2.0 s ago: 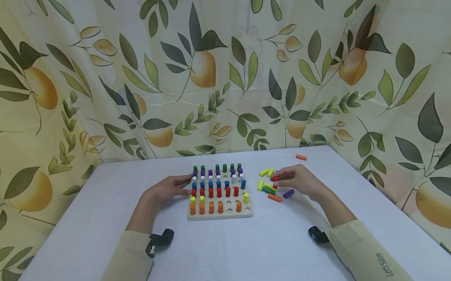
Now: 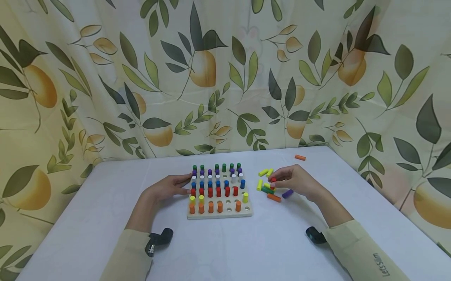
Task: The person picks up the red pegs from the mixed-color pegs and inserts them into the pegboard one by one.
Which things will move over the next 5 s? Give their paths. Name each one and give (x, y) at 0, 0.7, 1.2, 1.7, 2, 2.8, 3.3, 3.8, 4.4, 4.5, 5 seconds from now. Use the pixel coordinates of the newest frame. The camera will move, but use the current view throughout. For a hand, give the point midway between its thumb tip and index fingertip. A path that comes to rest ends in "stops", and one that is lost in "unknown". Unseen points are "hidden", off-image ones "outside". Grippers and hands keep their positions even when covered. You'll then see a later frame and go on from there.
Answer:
red peg: (273, 183) (269, 183) (266, 183) (262, 182) (260, 182) (256, 183) (254, 183) (250, 183) (248, 185) stops
right hand: (277, 181) (274, 181) (271, 180) (267, 180) (266, 181) (262, 181) (259, 181) (256, 181) (253, 182) stops

